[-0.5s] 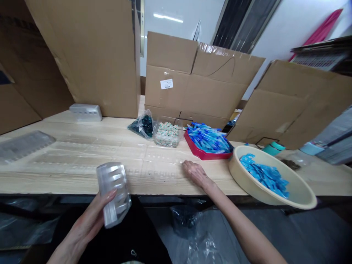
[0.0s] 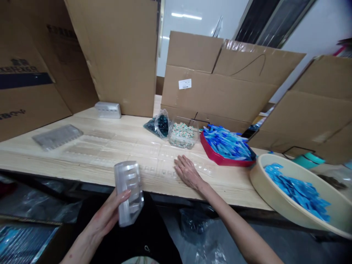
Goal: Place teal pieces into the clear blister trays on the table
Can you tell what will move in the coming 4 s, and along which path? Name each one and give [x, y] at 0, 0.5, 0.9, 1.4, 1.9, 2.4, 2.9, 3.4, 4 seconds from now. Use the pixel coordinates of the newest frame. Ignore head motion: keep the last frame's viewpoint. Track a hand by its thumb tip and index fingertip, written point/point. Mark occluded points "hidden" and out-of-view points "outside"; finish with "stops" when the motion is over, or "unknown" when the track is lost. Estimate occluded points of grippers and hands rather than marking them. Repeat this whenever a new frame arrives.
stack of clear blister trays: [129, 192] [123, 195] [127, 195] [142, 188] [141, 185] [141, 186] [146, 188] [132, 187] [114, 186]
clear blister tray: hidden hidden hidden hidden [148, 180] [148, 181] [152, 182] [171, 175] [197, 180]
left hand: [132, 190]/[133, 180] [125, 192]/[128, 182] [129, 192]/[131, 182] [144, 188]/[145, 174] [147, 186]/[142, 165] [146, 185]/[146, 172] [150, 187]/[152, 179] [133, 185]/[137, 180] [115, 187]/[119, 177]
right hand: [176, 168]/[175, 161] [176, 167]/[176, 158] [198, 170]/[191, 166] [179, 171]/[175, 167] [143, 175]/[145, 178] [143, 174]/[144, 177] [147, 176]/[148, 178] [189, 181]/[189, 183] [207, 193]/[202, 199]

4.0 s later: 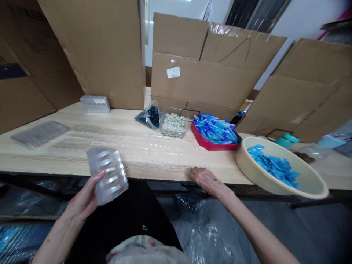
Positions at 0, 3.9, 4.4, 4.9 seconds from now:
stack of clear blister trays: [108, 175] [109, 117] stops
left hand: [109, 175]/[112, 166] [158, 120]/[158, 114] [161, 116]/[159, 114] [157, 106]/[156, 109]

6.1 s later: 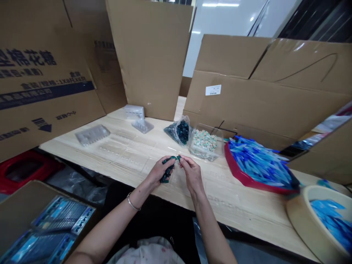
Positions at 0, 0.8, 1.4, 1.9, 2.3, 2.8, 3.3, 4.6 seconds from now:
handful of teal pieces: [167, 172] [151, 170] [150, 171] [149, 170] [148, 170] [141, 171] [118, 167] [95, 170]
small teal piece: [178, 158] [161, 157] [159, 157] [157, 160] [158, 159] [152, 161] [129, 152] [111, 135]
left hand: [175, 159]/[174, 161] [157, 158]/[158, 160] [158, 159]/[158, 160] [157, 162]/[157, 162] [156, 161]/[155, 162] [151, 162]/[151, 162] [125, 154]/[128, 156] [101, 157]/[104, 160]
right hand: [181, 159]/[180, 156] [162, 160]/[162, 154] [162, 161]/[158, 157] [160, 163]/[155, 164] [161, 160]/[157, 160] [154, 162]/[150, 158] [130, 151]/[129, 148] [110, 136]/[111, 138]

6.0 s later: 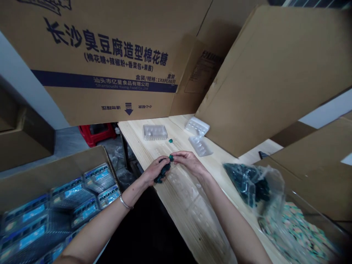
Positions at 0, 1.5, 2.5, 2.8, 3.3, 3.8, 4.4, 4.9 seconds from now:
handful of teal pieces: [162, 172] [158, 172] [155, 169] [156, 169] [165, 173] [170, 174] [168, 175] [165, 176]
small teal piece: [171, 158] [175, 144] stops
small teal piece: hidden hidden hidden [162, 158] [176, 158] [178, 161] stops
left hand: [171, 159]/[171, 160] [166, 160]/[166, 163] [160, 156]/[163, 158] [161, 155]/[163, 160] [173, 160]/[174, 162] [179, 163]/[176, 164] [178, 162]/[175, 165] [177, 165]/[176, 165]
right hand: [174, 158]/[171, 155] [174, 144]/[172, 144] [173, 143]/[171, 144] [164, 160]/[163, 158] [179, 160]/[177, 156] [180, 163]/[179, 162] [180, 164]/[176, 164] [180, 165]/[176, 160]

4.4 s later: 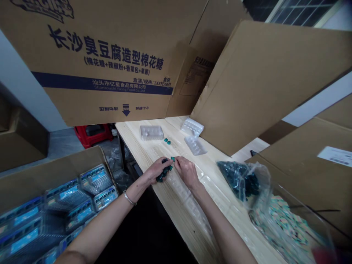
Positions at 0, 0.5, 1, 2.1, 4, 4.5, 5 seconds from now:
handful of teal pieces: [164, 172] [161, 172] [159, 168] [157, 166] hidden [189, 197] [170, 188]
small teal piece: [173, 158] [172, 160] [175, 147] [172, 144] stops
small teal piece: hidden hidden hidden hidden hidden [201, 189] [193, 166]
left hand: [173, 159]/[171, 163] [172, 162]/[171, 162] [169, 158]/[167, 160] [164, 155]/[164, 158] unknown
right hand: [175, 161]/[172, 162] [175, 162]/[172, 158] [175, 147]/[175, 146] [172, 145]/[171, 144] unknown

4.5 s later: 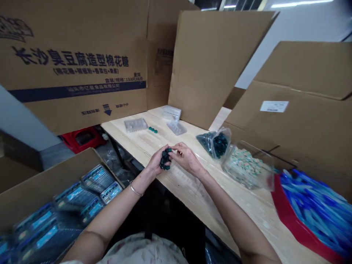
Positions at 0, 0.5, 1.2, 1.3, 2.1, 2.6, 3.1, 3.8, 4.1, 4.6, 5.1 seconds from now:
handful of teal pieces: [165, 159] [152, 158] [138, 160] [137, 160] [138, 160] [141, 154] [145, 153] [146, 153] [147, 154] [145, 157] [144, 154]
small teal piece: [170, 150] [165, 137] [160, 130] [157, 130] [157, 133] [153, 131] stops
small teal piece: hidden hidden hidden hidden hidden [144, 146] [151, 140] [153, 143] [153, 143] [152, 145] [161, 134]
left hand: [168, 146]/[170, 149] [155, 145]/[157, 147] [142, 148]/[145, 150] [140, 148]/[144, 150] [141, 147]/[144, 149] [143, 139]/[148, 145] [149, 140]/[150, 142] [154, 143]/[152, 145] [153, 143]/[153, 146] [153, 147]/[152, 149] [151, 142]/[151, 146]
right hand: [170, 153]/[168, 150] [166, 141]/[166, 137] [162, 132]/[158, 131] [160, 133]/[156, 133] [158, 133]/[156, 134] [145, 145]/[143, 144] [153, 141]/[151, 140] [155, 143]/[152, 146] [155, 143]/[154, 145] [155, 145]/[153, 144] [161, 135]/[161, 133]

